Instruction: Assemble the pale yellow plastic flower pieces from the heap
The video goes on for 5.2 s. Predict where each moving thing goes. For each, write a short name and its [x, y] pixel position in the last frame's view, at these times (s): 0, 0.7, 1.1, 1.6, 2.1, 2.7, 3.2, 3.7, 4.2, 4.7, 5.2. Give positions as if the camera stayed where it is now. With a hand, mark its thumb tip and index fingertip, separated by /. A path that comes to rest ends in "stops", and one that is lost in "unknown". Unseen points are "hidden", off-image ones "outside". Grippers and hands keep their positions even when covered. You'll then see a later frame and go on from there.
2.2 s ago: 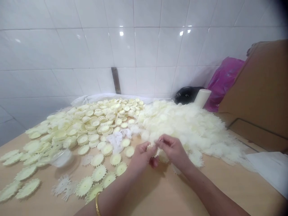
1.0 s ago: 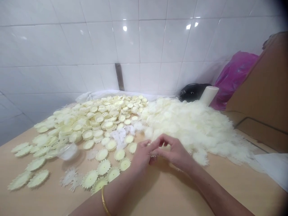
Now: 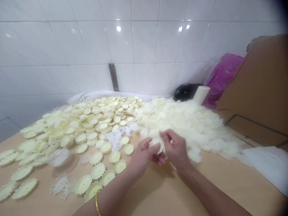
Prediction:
stack of pale yellow toothed flower pieces: [157, 146] [162, 126] [150, 140] [147, 143] [152, 146] [156, 143] [152, 148] [148, 149] [152, 147] [158, 147] [153, 148]
left hand: [162, 143]/[162, 147] [168, 122]/[162, 127] [155, 136]/[154, 142] [153, 140]/[149, 145] [156, 141]/[156, 144] [159, 142]/[158, 150] [157, 142]/[155, 151] [150, 137]/[152, 150] [156, 141]/[157, 148] [161, 142]/[162, 150] [156, 142]/[157, 149]
right hand: [162, 132]/[166, 143] [175, 106]/[173, 117] [175, 115]/[173, 108] [148, 143]/[148, 142] [156, 133]/[158, 145] [165, 128]/[165, 134] [174, 126]/[171, 119] [149, 149]/[151, 147] [154, 138]/[157, 145] [162, 132]/[162, 138] [172, 127]/[174, 120]

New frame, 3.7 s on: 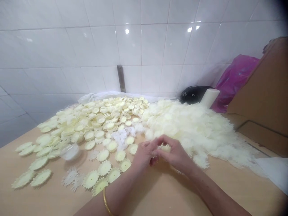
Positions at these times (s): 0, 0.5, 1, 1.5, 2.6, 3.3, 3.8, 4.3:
stack of pale yellow toothed flower pieces: [154, 150] [158, 149] [164, 149] [159, 150] [163, 147] [157, 150] [159, 149] [162, 150]
left hand: [156, 138]/[157, 151] [162, 143]/[163, 150] [168, 144]/[167, 152] [162, 144]/[162, 151] [166, 147]/[166, 152] [159, 140]/[158, 149] [164, 146]/[163, 149] [169, 150]/[166, 156]
right hand: [155, 150]/[157, 149] [161, 140]/[163, 146] [168, 134]/[168, 141] [178, 129]/[180, 123] [172, 132]/[172, 141] [164, 141]/[163, 141] [163, 137]/[165, 150] [176, 130]/[177, 140]

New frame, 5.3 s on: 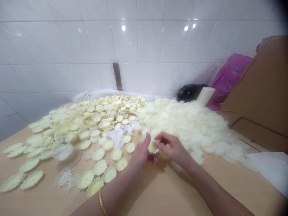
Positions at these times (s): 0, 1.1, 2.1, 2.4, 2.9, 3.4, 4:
stack of pale yellow toothed flower pieces: [153, 147] [153, 146] [157, 148] [153, 147] [158, 148] [159, 147] [153, 146]
left hand: [150, 135]/[159, 147] [157, 141]/[156, 148] [162, 146]/[161, 150] [157, 141]/[154, 148] [160, 142]/[160, 144] [163, 146]/[160, 154] [159, 142]/[158, 149]
right hand: [155, 142]/[156, 145] [171, 129]/[167, 131] [171, 130]/[168, 122] [160, 136]/[158, 138] [159, 138]/[160, 146] [162, 134]/[165, 143] [176, 127]/[173, 123]

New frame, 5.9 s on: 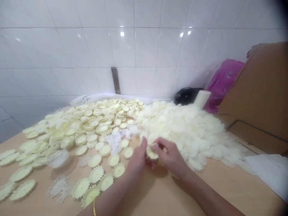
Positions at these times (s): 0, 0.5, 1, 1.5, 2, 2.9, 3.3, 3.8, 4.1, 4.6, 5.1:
stack of pale yellow toothed flower pieces: [152, 152] [154, 155] [150, 152] [153, 152] [152, 151] [156, 150] [152, 152] [156, 150] [154, 151] [158, 149] [151, 152]
left hand: [149, 141]/[156, 153] [161, 151]/[160, 160] [154, 145]/[155, 153] [153, 142]/[158, 151] [155, 146]/[158, 154] [159, 150]/[153, 156] [155, 145]/[151, 152] [158, 145]/[155, 151] [156, 148]/[153, 153] [158, 148]/[152, 155] [157, 156]/[153, 148]
right hand: [153, 146]/[155, 151] [169, 131]/[168, 134] [155, 146]/[153, 146] [156, 143]/[158, 151] [152, 149]/[152, 150] [171, 130]/[173, 133] [153, 152]/[155, 150] [158, 142]/[162, 149] [157, 145]/[157, 148] [164, 136]/[165, 143] [167, 132]/[172, 140]

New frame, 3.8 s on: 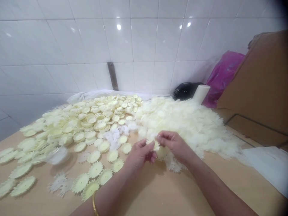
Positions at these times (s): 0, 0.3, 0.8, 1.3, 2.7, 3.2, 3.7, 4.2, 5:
stack of pale yellow toothed flower pieces: [154, 145] [152, 146] [156, 144] [149, 148] [151, 152] [148, 149] [150, 148] [153, 149] [150, 147]
left hand: [156, 141]/[153, 147] [154, 143]/[151, 148] [156, 143]/[149, 150] [155, 151]/[151, 144] [152, 140]/[154, 146] [151, 141]/[148, 145] [155, 143]/[154, 144] stops
right hand: [155, 138]/[160, 144] [155, 140]/[155, 143] [162, 131]/[163, 138] [164, 127]/[170, 135] [154, 137]/[164, 146] [162, 131]/[163, 133] [155, 136]/[159, 143] [162, 131]/[164, 136] [155, 138]/[153, 141]

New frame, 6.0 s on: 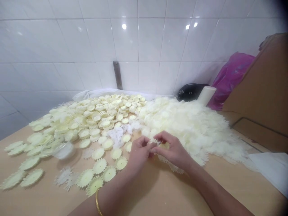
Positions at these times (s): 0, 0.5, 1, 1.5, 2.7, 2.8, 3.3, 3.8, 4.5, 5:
stack of pale yellow toothed flower pieces: [153, 144] [156, 146] [153, 145] [151, 149] [153, 146] [153, 145] [154, 147] [151, 143] [155, 148] [152, 144]
left hand: [156, 144]/[151, 148] [160, 145]/[157, 149] [159, 144]/[157, 147] [155, 140]/[151, 151] [159, 144]/[151, 148] [159, 144]/[151, 149] [158, 143]/[151, 148] [156, 141]/[153, 151] [158, 140]/[160, 151] [154, 138]/[153, 147]
right hand: [154, 147]/[155, 142] [161, 139]/[159, 146] [179, 126]/[175, 121] [155, 146]/[156, 146] [160, 138]/[162, 142] [158, 142]/[160, 144] [184, 122]/[182, 129] [168, 131]/[163, 131] [159, 143]/[157, 147] [180, 124]/[179, 129]

